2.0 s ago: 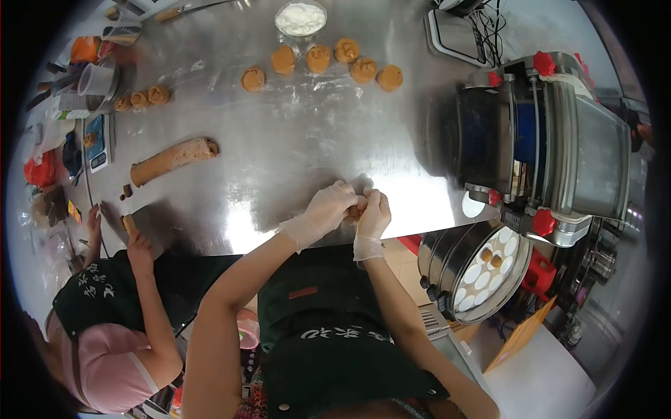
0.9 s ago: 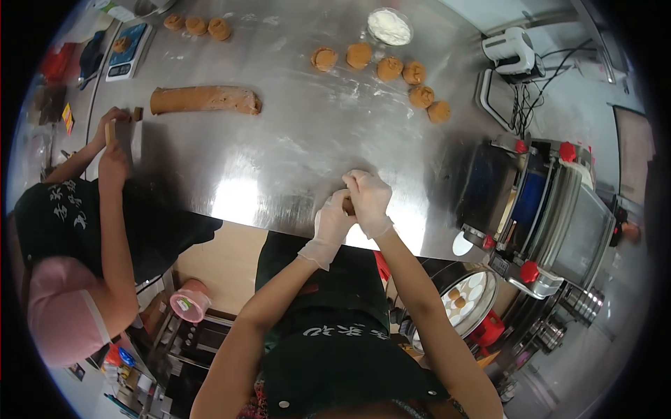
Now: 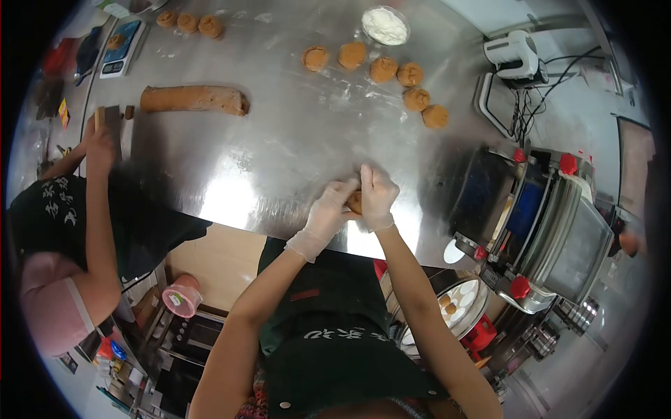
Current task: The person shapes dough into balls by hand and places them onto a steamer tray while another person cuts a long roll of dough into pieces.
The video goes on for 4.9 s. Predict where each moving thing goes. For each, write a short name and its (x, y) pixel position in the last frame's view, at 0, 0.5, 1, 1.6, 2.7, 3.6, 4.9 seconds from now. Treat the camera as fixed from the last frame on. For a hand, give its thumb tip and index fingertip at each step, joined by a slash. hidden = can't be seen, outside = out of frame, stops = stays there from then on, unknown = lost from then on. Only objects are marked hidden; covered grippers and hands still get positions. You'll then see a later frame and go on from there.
brown dough ball: (355, 202) (366, 203) (372, 218) (371, 225) (363, 221) (400, 241) (426, 251)
left hand: (353, 210)/(358, 192) (363, 213)/(366, 189) (364, 226)/(377, 204) (366, 240)/(381, 216) (357, 233)/(373, 210) (418, 258)/(421, 209) (444, 267)/(464, 222)
right hand: (364, 168)/(366, 178) (381, 178)/(380, 189) (386, 197)/(388, 200) (391, 209)/(390, 212) (383, 199)/(380, 202) (415, 218)/(381, 203) (455, 240)/(423, 198)

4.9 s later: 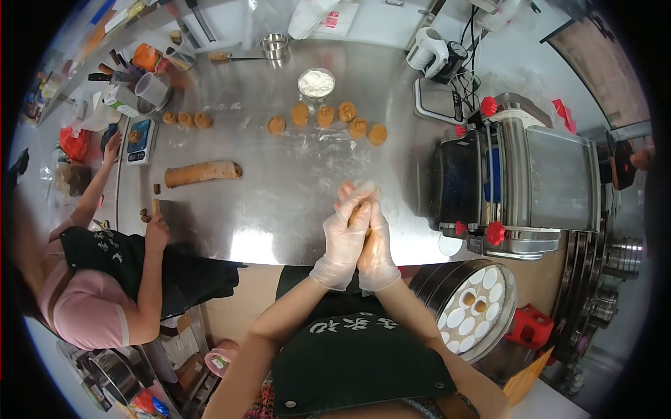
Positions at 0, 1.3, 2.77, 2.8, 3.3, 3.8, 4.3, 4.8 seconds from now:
brown dough ball: (360, 217) (380, 225) (353, 231) (357, 230) (371, 228) (370, 225) (339, 228) (293, 252)
left hand: (376, 223)/(372, 182) (379, 211)/(376, 192) (357, 223)/(339, 183) (361, 222)/(343, 183) (372, 215)/(365, 183) (368, 218)/(358, 187) (353, 235)/(337, 189) (289, 234)/(293, 216)
right hand: (379, 201)/(353, 185) (399, 205)/(371, 192) (359, 211)/(333, 189) (360, 210)/(335, 188) (373, 207)/(344, 189) (368, 205)/(339, 199) (338, 207)/(310, 194) (311, 230)/(286, 223)

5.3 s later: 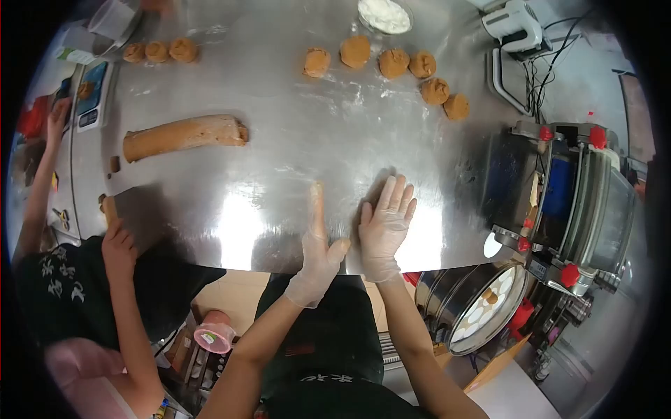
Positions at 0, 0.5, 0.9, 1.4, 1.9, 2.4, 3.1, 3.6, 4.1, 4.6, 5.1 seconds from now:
brown dough ball: (384, 251) (385, 217) (383, 217) (387, 212) (381, 226) hidden hidden (382, 236) (380, 234) (386, 231) (379, 237)
left hand: (351, 237)/(315, 187) (396, 248)/(368, 191) (394, 234)/(379, 186) (401, 211)/(387, 169) (392, 230)/(370, 183) (397, 213)/(384, 175) (394, 216)/(380, 175) (384, 247)/(376, 201) (392, 224)/(372, 180) (406, 220)/(386, 183) (385, 239)/(372, 199)
right hand: (366, 204)/(396, 179) (423, 218)/(419, 188) (429, 214)/(418, 181) (396, 213)/(401, 179) (403, 211)/(407, 178) (395, 214)/(394, 186) (389, 225)/(391, 195) (407, 215)/(406, 181) (409, 230)/(406, 193) (402, 231)/(398, 197) (421, 219)/(413, 182)

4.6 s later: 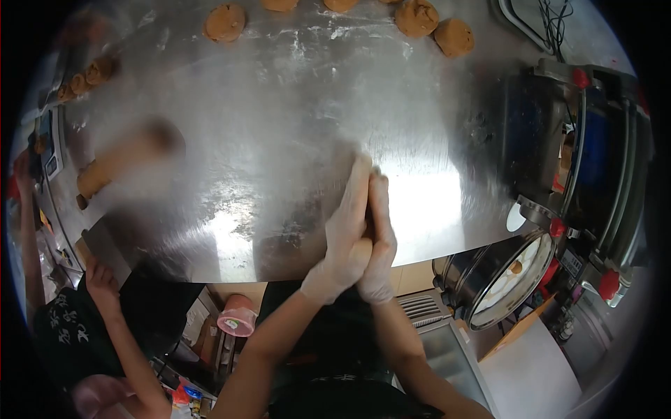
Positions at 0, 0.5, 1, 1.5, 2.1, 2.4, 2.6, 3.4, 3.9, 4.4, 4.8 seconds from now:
brown dough ball: (368, 225) (362, 235) (362, 236) (361, 237) (497, 296) (502, 295) (498, 286) stops
brown dough ball: (224, 22) (224, 22) (224, 22) (224, 22) (224, 22) (224, 22) (224, 22) (224, 22) (222, 20) (304, 163) (326, 215)
left hand: (380, 227)/(357, 162) (360, 246)/(340, 187) (364, 224)/(349, 159) (314, 211)/(317, 188) (331, 206)/(340, 185) (338, 205)/(348, 182) (335, 205)/(346, 182) (332, 208)/(344, 195) (235, 27)/outside (325, 175)/(299, 144) (327, 247)/(278, 211)
right hand: (380, 239)/(378, 180) (405, 226)/(397, 157) (384, 248)/(382, 187) (354, 257)/(365, 214) (490, 300)/(517, 286) (497, 294)/(510, 290) (494, 286)/(505, 281) (438, 150)/(467, 128) (446, 143)/(464, 116) (448, 144)/(463, 117) (320, 174)/(322, 155)

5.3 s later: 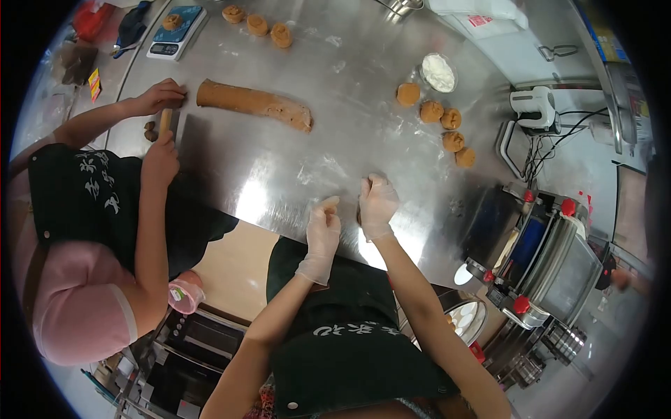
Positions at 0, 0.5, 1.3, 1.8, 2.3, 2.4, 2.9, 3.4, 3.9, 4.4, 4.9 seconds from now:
brown dough ball: (361, 215) (373, 211) (387, 217) (373, 209) (372, 214) (366, 218) (368, 213) (373, 210) (384, 213) (388, 216) (389, 221)
left hand: (336, 218)/(335, 201) (370, 205)/(370, 192) (385, 215)/(395, 207) (368, 225)/(378, 215) (375, 231)/(375, 215) (372, 228)/(372, 209) (370, 223)/(371, 211) (366, 218)/(367, 210) (380, 219)/(383, 209) (384, 221)/(389, 210) (387, 222)/(400, 210)
right hand: (366, 181)/(372, 173) (380, 168)/(383, 173) (407, 202)/(400, 201) (391, 198)/(393, 192) (387, 197)/(389, 195) (370, 184)/(374, 185) (377, 180)/(380, 189) (392, 181)/(391, 192) (394, 195)/(391, 199) (403, 197)/(396, 200) (407, 209)/(399, 209)

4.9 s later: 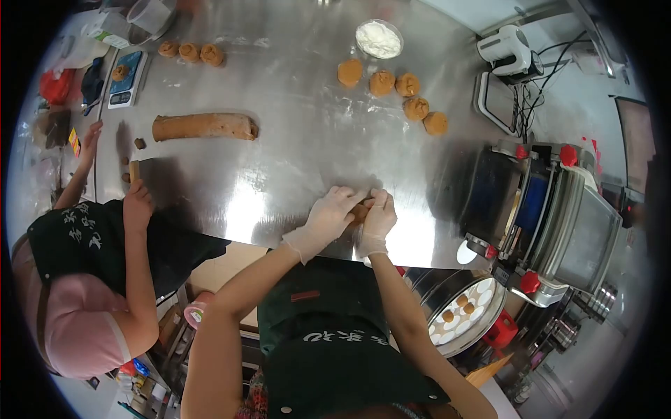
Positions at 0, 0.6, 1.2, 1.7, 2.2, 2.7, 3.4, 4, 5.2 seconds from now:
brown dough ball: (360, 211) (346, 214) (332, 218) (340, 214) (348, 206) (361, 206) (370, 215) (371, 206) (366, 219)
left hand: (352, 212)/(363, 197) (338, 223)/(349, 206) (344, 223)/(331, 202) (343, 220)/(341, 204) (349, 213)/(345, 199) (358, 214)/(356, 195) (368, 226)/(373, 204) (366, 215)/(376, 189) (360, 229)/(373, 203)
right hand: (377, 194)/(370, 196) (357, 194)/(360, 187) (326, 190)/(333, 190) (330, 179)/(340, 189) (352, 172)/(357, 183) (372, 176)/(373, 187) (385, 193)/(385, 195) (388, 180)/(383, 187) (381, 193)/(379, 200)

